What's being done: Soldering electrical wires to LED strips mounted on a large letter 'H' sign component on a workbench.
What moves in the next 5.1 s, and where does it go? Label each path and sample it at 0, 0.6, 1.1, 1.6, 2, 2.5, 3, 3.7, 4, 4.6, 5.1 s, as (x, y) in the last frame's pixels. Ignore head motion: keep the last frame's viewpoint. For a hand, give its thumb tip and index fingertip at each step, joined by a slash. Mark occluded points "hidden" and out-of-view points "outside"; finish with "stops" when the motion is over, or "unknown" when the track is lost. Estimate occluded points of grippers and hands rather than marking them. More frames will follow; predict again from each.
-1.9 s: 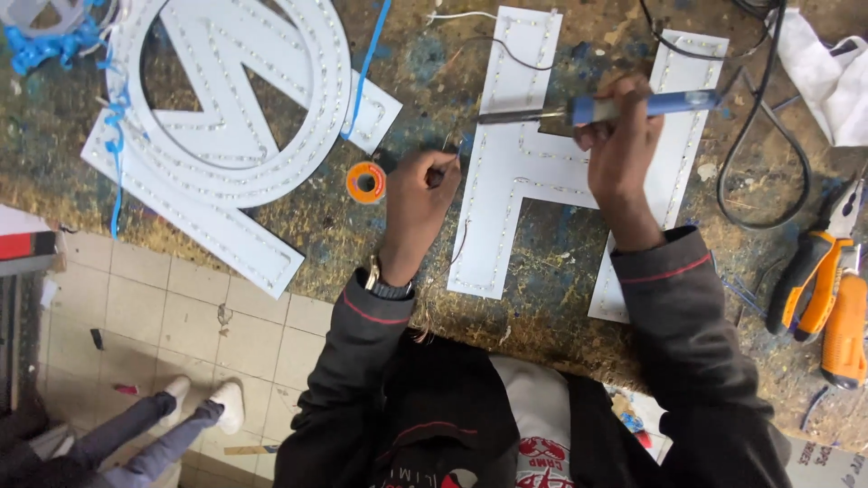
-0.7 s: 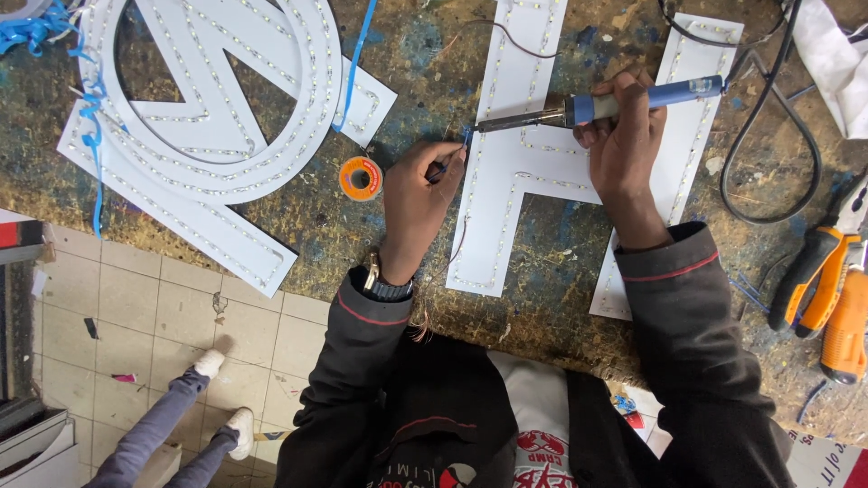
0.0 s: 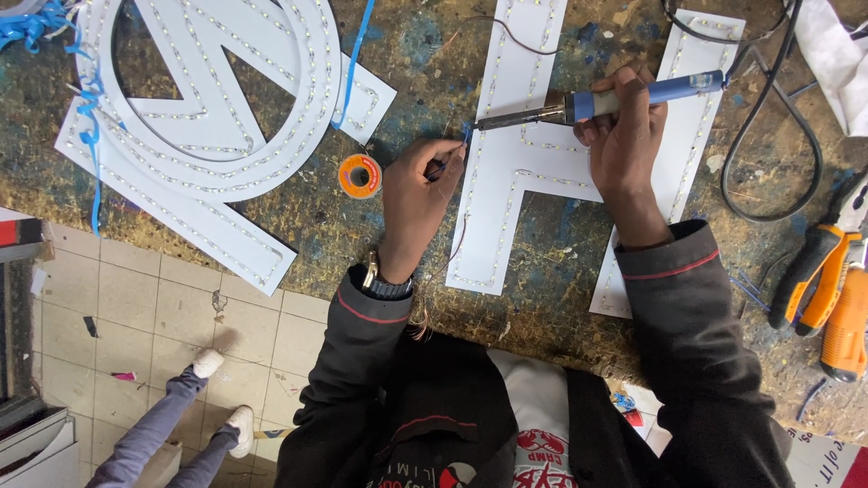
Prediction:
right hand: (625, 78)/(603, 98) (613, 84)/(613, 79) (617, 74)/(615, 97) (609, 77)/(613, 96) (608, 77)/(609, 98) (606, 78)/(605, 98) (606, 77)/(607, 98) (614, 77)/(606, 100) (620, 77)/(600, 98) (616, 76)/(605, 101) (615, 77)/(601, 106)

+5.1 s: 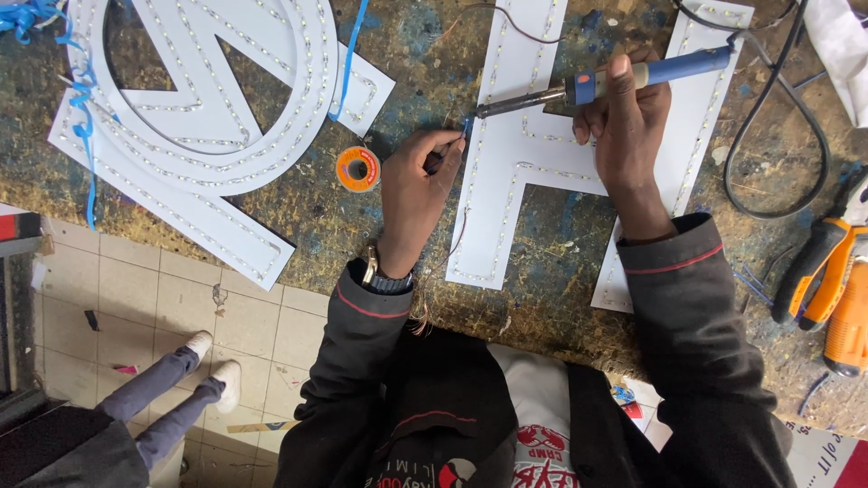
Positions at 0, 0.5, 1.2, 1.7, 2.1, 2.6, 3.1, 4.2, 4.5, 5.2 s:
blue soldering iron: (601, 84) (598, 86) (601, 86) (608, 75) (613, 63) (552, 123) (531, 147) (538, 141) (587, 114) (601, 56)
short thin purple wire: (464, 131) (463, 133) (462, 133) (458, 134) (443, 132) (500, 167) (502, 187) (507, 178) (471, 148) (465, 138)
left hand: (460, 150)/(460, 134) (459, 150)/(460, 135) (457, 150)/(458, 133) (453, 152)/(453, 137) (438, 147)/(444, 141) (483, 173)/(499, 179) (493, 194)/(501, 185) (483, 184)/(496, 169) (468, 165)/(463, 150) (460, 151)/(465, 141)
right hand: (619, 66)/(603, 97) (612, 65)/(608, 88) (617, 65)/(610, 88) (625, 66)/(614, 65) (654, 67)/(642, 74) (506, 174)/(525, 154) (503, 178)/(518, 172) (509, 170)/(526, 158) (611, 109)/(590, 106) (634, 8)/(603, 50)

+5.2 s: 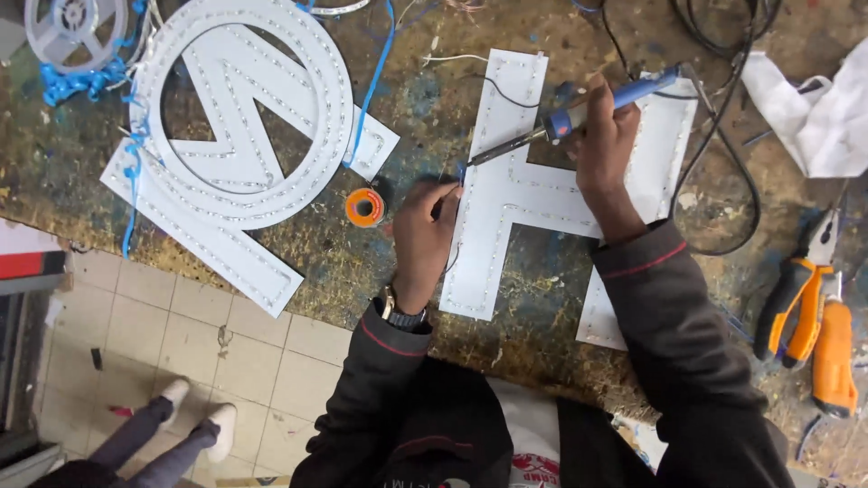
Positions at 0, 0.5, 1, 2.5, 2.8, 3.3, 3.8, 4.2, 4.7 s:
right hand: (599, 80)/(576, 112) (591, 82)/(572, 115) (589, 85)/(572, 116) (579, 92)/(586, 124) stops

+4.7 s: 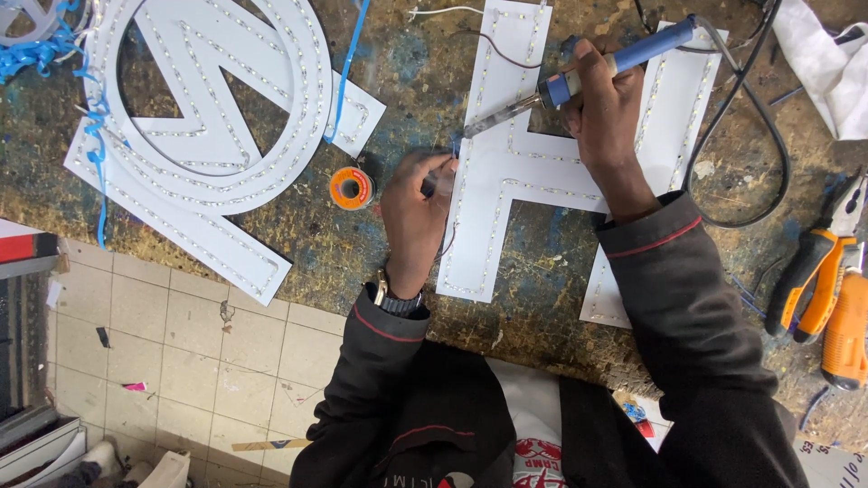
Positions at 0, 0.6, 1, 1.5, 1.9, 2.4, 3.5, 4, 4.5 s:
blue soldering iron: (575, 81) (589, 76) (573, 113) (575, 166) (571, 170) (567, 171) stops
short thin purple wire: (454, 155) (452, 155) (451, 237) stops
left hand: (455, 164)/(452, 160) (449, 174)/(445, 159) (452, 248)/(441, 250) (459, 244)/(457, 245) stops
right hand: (585, 54)/(587, 79) (607, 38)/(584, 68) (592, 69)/(566, 100) (580, 143)/(568, 158) (574, 146)/(563, 164) stops

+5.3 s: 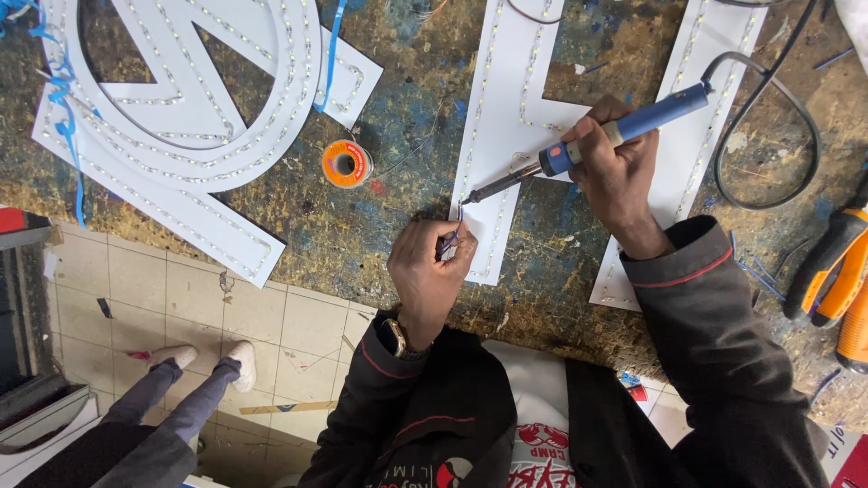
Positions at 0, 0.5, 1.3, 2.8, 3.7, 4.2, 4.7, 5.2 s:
blue soldering iron: (582, 148) (587, 144) (581, 149) (593, 199) (584, 224) stops
right hand: (578, 119)/(574, 140) (590, 115)/(581, 136) (571, 125)/(581, 137) (585, 192)/(587, 188) (576, 235)/(573, 223) (577, 251)/(578, 244) stops

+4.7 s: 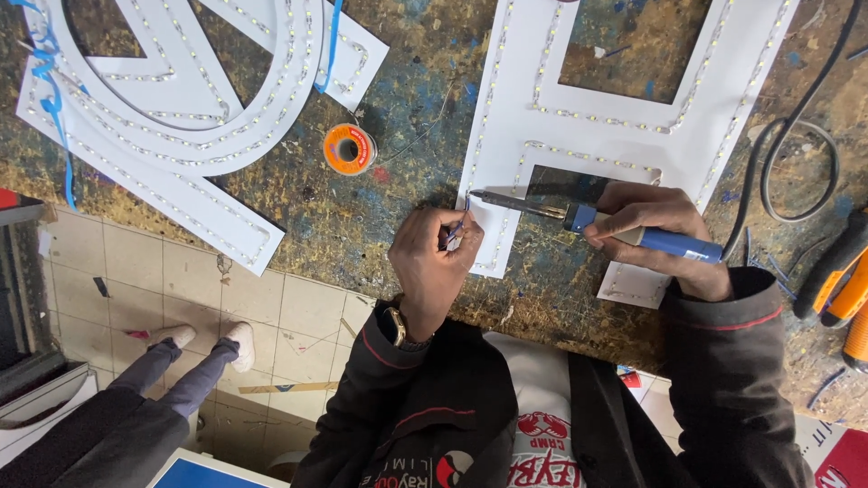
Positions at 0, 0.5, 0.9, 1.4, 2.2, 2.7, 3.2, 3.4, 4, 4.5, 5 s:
blue soldering iron: (595, 222) (598, 221) (600, 220) (598, 220) (613, 216) (604, 218) (596, 218) (595, 220) (603, 215) (614, 210) (629, 201)
right hand: (597, 248)/(591, 237) (593, 244)/(592, 234) (594, 241)/(595, 232) (593, 243)/(593, 235) (611, 232)/(614, 222) (595, 236)/(597, 226) (589, 237)/(590, 227) (588, 240)/(591, 232) (595, 234)/(599, 223) (613, 224)/(619, 213) (631, 215)/(632, 203)

